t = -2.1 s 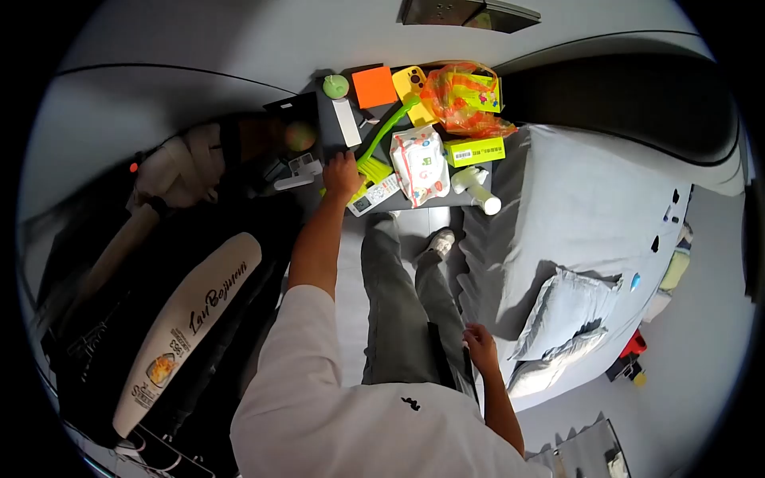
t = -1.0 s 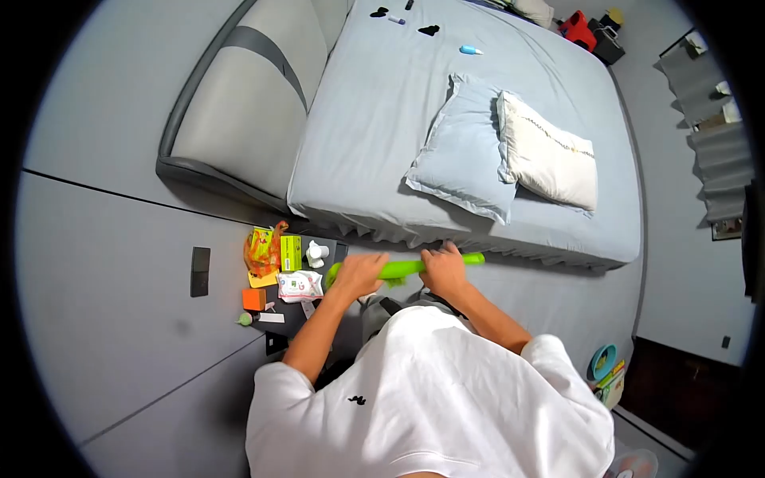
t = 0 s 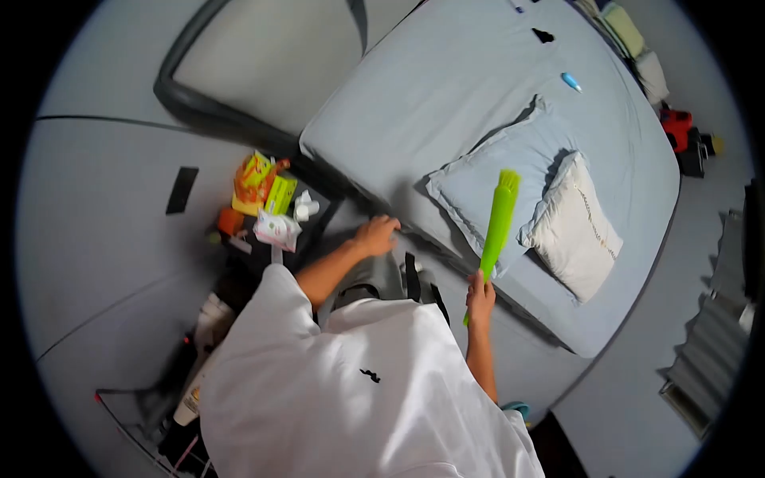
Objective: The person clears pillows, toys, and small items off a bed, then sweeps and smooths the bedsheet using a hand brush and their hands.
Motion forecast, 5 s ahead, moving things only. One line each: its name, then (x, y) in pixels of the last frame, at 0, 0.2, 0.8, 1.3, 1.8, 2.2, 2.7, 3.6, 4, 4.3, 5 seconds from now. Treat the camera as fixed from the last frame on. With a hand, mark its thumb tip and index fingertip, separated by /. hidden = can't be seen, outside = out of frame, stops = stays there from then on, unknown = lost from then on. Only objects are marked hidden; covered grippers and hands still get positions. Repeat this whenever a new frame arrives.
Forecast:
green hand brush: (495, 237) (470, 223) (422, 162) (342, 132) (342, 140) (351, 149) (368, 128) (396, 160) (401, 167) (404, 167) (350, 187)
light blue pillow: (496, 185) (496, 185) (496, 185) (501, 183) (506, 172) (511, 176) (577, 106) (574, 151) stops
cream embroidered pillow: (576, 229) (576, 229) (576, 229) (576, 229) (576, 229) (576, 229) (576, 229) (559, 222) (621, 176) (631, 122) (580, 104)
green plush toy: hidden hidden hidden hidden hidden hidden (495, 222) (495, 222) (495, 222) (495, 222) (507, 209)
left hand: (395, 243)/(396, 231) (390, 216)/(387, 206) (437, 174)/(438, 179) (345, 148)/(336, 155) (347, 154)/(340, 158) (354, 168)/(349, 173) (376, 150)/(369, 162) (403, 178)/(396, 187) (408, 186)/(402, 195) (411, 188)/(406, 198) (355, 210)/(348, 218)
right hand: (479, 277)/(471, 282) (463, 247)/(462, 255) (431, 190)/(432, 191) (495, 236)/(496, 251) (512, 211)/(507, 204) (562, 218)/(555, 197) (663, 133)/(656, 116) (548, 225)/(537, 221) (649, 200)/(648, 192) (660, 133)/(654, 127) (504, 212)/(501, 216)

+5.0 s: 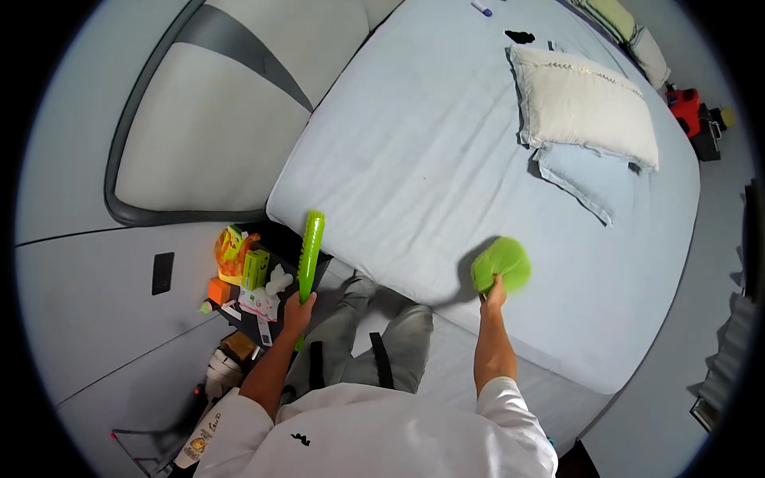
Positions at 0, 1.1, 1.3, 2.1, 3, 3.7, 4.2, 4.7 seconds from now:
green hand brush: (307, 269) (303, 213) (366, 237) (342, 195) (350, 139) (395, 141) (477, 184) (413, 210)
green plush toy: (501, 266) hidden hidden hidden hidden hidden hidden (442, 44)
left hand: (314, 295)/(309, 302) (305, 306)/(306, 300) (320, 307)/(322, 302) (320, 244)/(317, 228) (348, 198)/(326, 199) (375, 176)/(340, 158) stops
right hand: (496, 272)/(495, 274) (303, 219)/(297, 236) (366, 246)/(361, 264) (341, 208)/(340, 219) (353, 146)/(349, 157) (393, 160)/(393, 172) (475, 202)/(469, 207) (413, 232)/(406, 244)

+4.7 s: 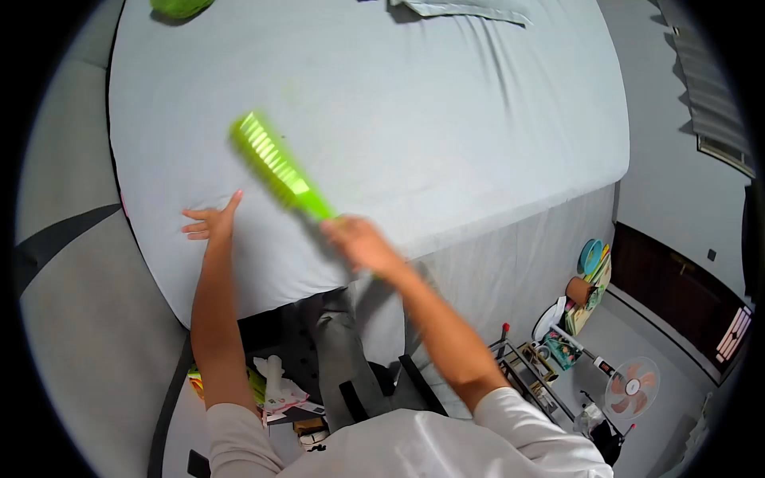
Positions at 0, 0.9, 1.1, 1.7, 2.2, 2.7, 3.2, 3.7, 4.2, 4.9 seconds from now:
green hand brush: (301, 194) (489, 164) (455, 168) (479, 79) (556, 104) (406, 111) (557, 98) (533, 95) (375, 63) (259, 68)
left hand: (236, 192)/(185, 215) (405, 150)/(336, 144) (399, 148)/(330, 145) (405, 145)/(334, 138) (404, 142)/(331, 138) (395, 146)/(328, 140) (408, 143)/(333, 137) (405, 141)/(332, 138) (369, 137)/(339, 127) (209, 210)/(162, 204)
right hand: (328, 223)/(333, 239) (514, 199)/(509, 199) (488, 189)/(485, 196) (517, 108)/(510, 114) (567, 124)/(560, 134) (447, 131)/(446, 140) (536, 106)/(538, 110) (521, 106)/(515, 115) (391, 109)/(388, 126) (258, 86)/(257, 102)

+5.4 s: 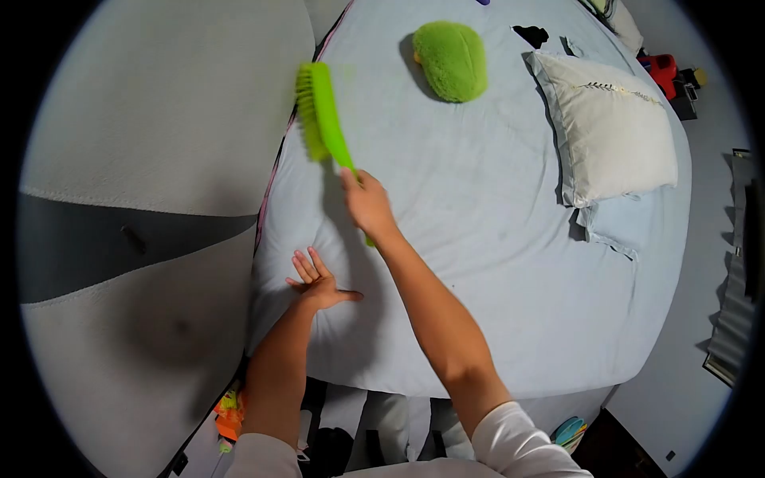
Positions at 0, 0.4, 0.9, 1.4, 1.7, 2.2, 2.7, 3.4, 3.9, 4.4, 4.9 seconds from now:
green hand brush: (335, 141) (527, 224) (396, 158) (519, 212) (519, 208) (519, 208) (519, 208) (572, 263) (582, 303) (581, 301) (568, 395)
cream embroidered pillow: (604, 129) (604, 129) (604, 129) (604, 129) (604, 129) (604, 129) (604, 129) (604, 129) (604, 129) (629, 137) (541, 402)
green plush toy: (451, 61) (451, 61) (451, 61) (451, 61) (451, 61) (475, 105) (606, 315) (631, 290) stops
right hand: (349, 170)/(348, 184) (526, 249)/(513, 258) (420, 184)/(424, 199) (496, 246)/(521, 237) (504, 170)/(557, 174) (479, 127)/(494, 104) (596, 314)/(594, 317) (555, 287)/(553, 291) (563, 308)/(559, 314) (565, 308)/(559, 313) (585, 403)/(551, 404)

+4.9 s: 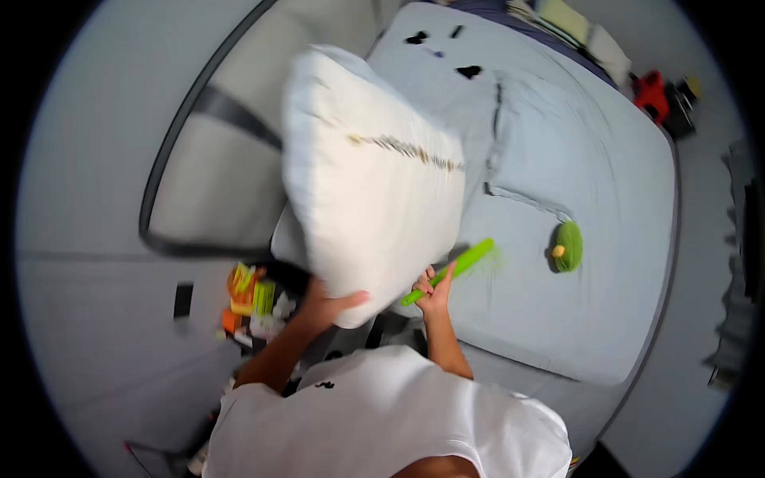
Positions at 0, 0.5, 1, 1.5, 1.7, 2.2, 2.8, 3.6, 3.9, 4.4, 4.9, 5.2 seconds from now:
green hand brush: (454, 268) (437, 240) (395, 137) (442, 288) (456, 306) (447, 246) (460, 253) (478, 122) (476, 128) (478, 131) (453, 97) (413, 76)
cream embroidered pillow: (373, 185) (340, 215) (305, 194) (332, 174) stops
left hand: (365, 299)/(359, 259) (288, 311)/(278, 294) (283, 287)/(276, 275) (341, 293)/(344, 294) (350, 289)/(349, 289) (384, 280)/(381, 278) (407, 241)/(407, 235) (420, 81)/(392, 74) (426, 81)/(390, 79) (426, 83)/(393, 80) (424, 85)/(390, 80) (424, 89)/(391, 83)
right hand: (457, 262)/(429, 258) (388, 252)/(397, 245) (335, 171)/(346, 165) (424, 300)/(427, 305) (443, 319)/(446, 326) (443, 266)/(445, 271) (452, 273)/(453, 276) (464, 147)/(486, 141) (451, 134)/(486, 147) (461, 140)/(483, 142) (446, 97)/(449, 99) (444, 65)/(449, 61)

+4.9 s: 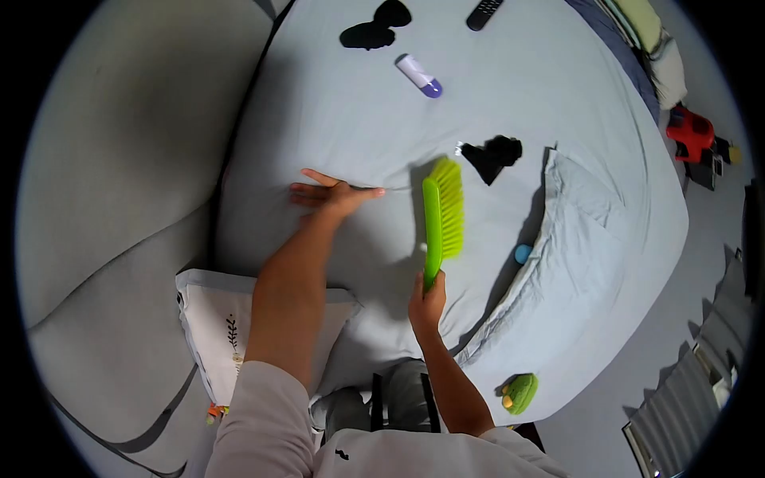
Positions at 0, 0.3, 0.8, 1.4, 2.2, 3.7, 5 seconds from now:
green hand brush: (436, 239) (353, 171) stops
black sock: (493, 157) (493, 157) (535, 167) (501, 161) (280, 186) stops
black sock: (375, 26) (375, 26) (375, 26) (375, 26) (409, 20) (253, 226) (253, 226)
white bottle with purple cap: (420, 75) (420, 75) (420, 75) (420, 75) (420, 75) (418, 78) (291, 213)
left hand: (378, 189)/(302, 175) (378, 193)/(308, 173) (373, 194)/(332, 173) (380, 190)/(300, 173) stops
right hand: (421, 276)/(426, 272) (436, 187)/(450, 173) (545, 178)/(552, 174) (497, 164)/(497, 164) (412, 28)/(414, 22) (409, 93)/(431, 80) (467, 16)/(484, 29)

